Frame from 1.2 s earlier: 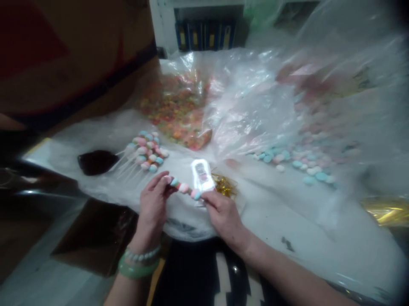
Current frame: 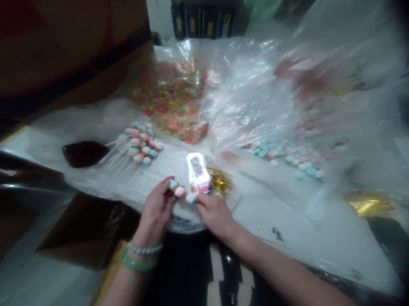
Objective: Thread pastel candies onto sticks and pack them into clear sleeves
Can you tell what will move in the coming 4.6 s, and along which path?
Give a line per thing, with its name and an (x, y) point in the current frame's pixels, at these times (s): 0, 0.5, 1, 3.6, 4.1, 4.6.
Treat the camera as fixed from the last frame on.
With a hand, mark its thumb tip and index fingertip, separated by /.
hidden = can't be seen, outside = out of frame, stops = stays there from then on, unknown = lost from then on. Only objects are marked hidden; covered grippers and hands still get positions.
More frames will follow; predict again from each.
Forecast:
pastel candy skewer with blue ends: (181, 192) (180, 192) (182, 194) (223, 157) (225, 153) (223, 156)
right hand: (198, 204)/(190, 205) (199, 205)/(195, 209) (199, 205)/(191, 208) (233, 174)/(229, 173) (233, 172)/(231, 171) (233, 178)/(231, 177)

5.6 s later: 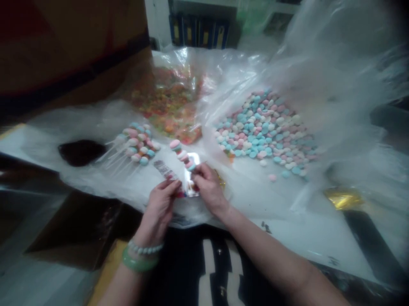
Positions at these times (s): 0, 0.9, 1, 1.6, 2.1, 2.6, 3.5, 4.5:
pastel candy skewer with blue ends: (183, 156) (189, 164) (191, 171) (183, 182) (181, 182) (182, 180) (176, 178) (176, 170)
clear printed sleeve: (167, 176) (159, 178) (155, 176) (158, 176) (161, 170) (170, 169) (167, 171) (176, 170)
left hand: (184, 180)/(179, 180) (157, 173)/(158, 173) (151, 173)/(152, 173) (152, 167)/(154, 171) (172, 172)/(167, 168) (181, 175)/(180, 171) (169, 175)/(171, 169) (196, 186)/(192, 179)
right hand: (192, 176)/(195, 178) (200, 182)/(196, 183) (204, 187)/(199, 188) (205, 194)/(193, 194) (198, 197)/(196, 200) (193, 197)/(195, 197) (193, 195)/(190, 200) (197, 189)/(190, 189)

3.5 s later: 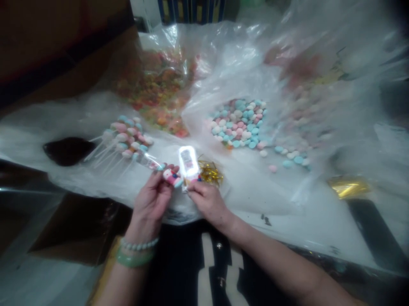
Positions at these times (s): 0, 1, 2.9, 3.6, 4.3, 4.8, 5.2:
pastel candy skewer with blue ends: (169, 175) (169, 166) (169, 163) (181, 163) (197, 173) (208, 271) (155, 137)
clear printed sleeve: (160, 167) (169, 166) (169, 164) (181, 163) (197, 173) (208, 271) (155, 134)
gold twist tie: hidden hidden (208, 151) (181, 180) (184, 189) (179, 235) (152, 165)
left hand: (163, 171)/(164, 165) (191, 182)/(187, 175) (172, 179)/(169, 185) (183, 177)/(178, 187) (190, 188)/(185, 198) (180, 237)/(175, 236) (148, 172)/(151, 169)
right hand: (188, 192)/(185, 197) (192, 185)/(185, 186) (205, 150)/(203, 155) (184, 184)/(185, 187) (186, 195)/(184, 181) (178, 238)/(183, 238) unknown

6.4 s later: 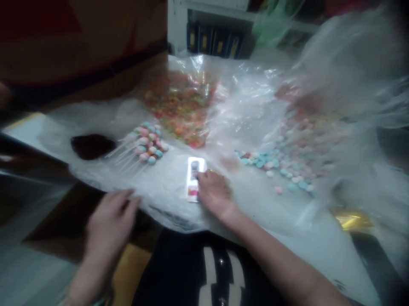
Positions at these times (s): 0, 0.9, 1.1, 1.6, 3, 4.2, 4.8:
pastel candy skewer with pink ends: hidden hidden hidden (136, 144) (172, 194) (178, 190) (171, 170)
clear printed sleeve: (195, 178) (130, 179) (112, 180) (123, 193) (150, 175) (161, 178) (163, 176)
left hand: (155, 189)/(154, 189) (129, 174)/(126, 176) (121, 182)/(118, 179) (127, 191)/(127, 184) (162, 173)/(158, 176) (173, 177)/(167, 177) (178, 176)/(173, 177)
right hand: (202, 182)/(199, 180) (160, 166)/(156, 166) (133, 146)/(134, 150) (133, 146)/(134, 148) (192, 210)/(191, 217) (190, 202)/(184, 205) (182, 189)/(185, 192)

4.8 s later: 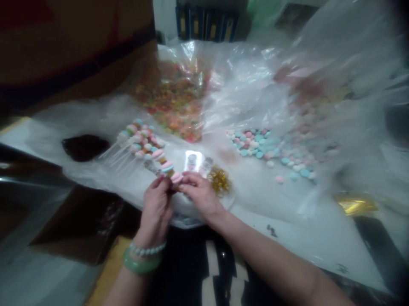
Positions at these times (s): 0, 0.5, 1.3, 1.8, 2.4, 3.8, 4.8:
pastel candy skewer with pink ends: (166, 167) (184, 159) (182, 188) (180, 189) (182, 188) stops
clear printed sleeve: (160, 174) (159, 177) (139, 173) (151, 175) (158, 178) (164, 173) (164, 173)
left hand: (175, 173)/(170, 174) (160, 174)/(162, 177) (144, 171)/(149, 172) (156, 169)/(160, 176) (166, 174)/(170, 173) (173, 175)/(176, 177) (172, 173)/(174, 175)
right hand: (179, 186)/(182, 189) (194, 182)/(194, 184) (208, 199)/(198, 200) (205, 198)/(196, 201) (204, 196)/(197, 200) (200, 201)/(194, 206) (199, 197)/(191, 197)

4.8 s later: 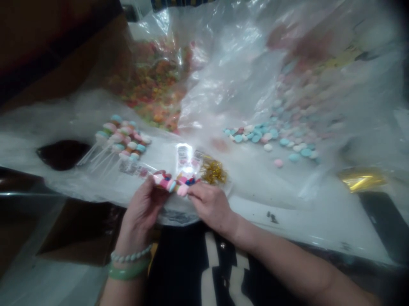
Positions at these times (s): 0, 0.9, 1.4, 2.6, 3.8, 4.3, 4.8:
pastel candy skewer with pink ends: (171, 185) (172, 184) (172, 184) (164, 175) (158, 179) (159, 181) (154, 181)
clear printed sleeve: (149, 174) (153, 173) (151, 173) (161, 174) (160, 179) (160, 182) (154, 181)
left hand: (158, 173)/(160, 174) (164, 175)/(169, 175) (159, 172)/(166, 175) (174, 176)/(179, 176) (176, 183)/(172, 179) (177, 178)/(178, 181) (172, 180)/(176, 176)
right hand: (190, 195)/(181, 195) (188, 196)/(184, 200) (191, 195)/(190, 198) (186, 193)/(182, 197) (187, 194)/(178, 182) (189, 193)/(179, 197) (173, 194)/(169, 193)

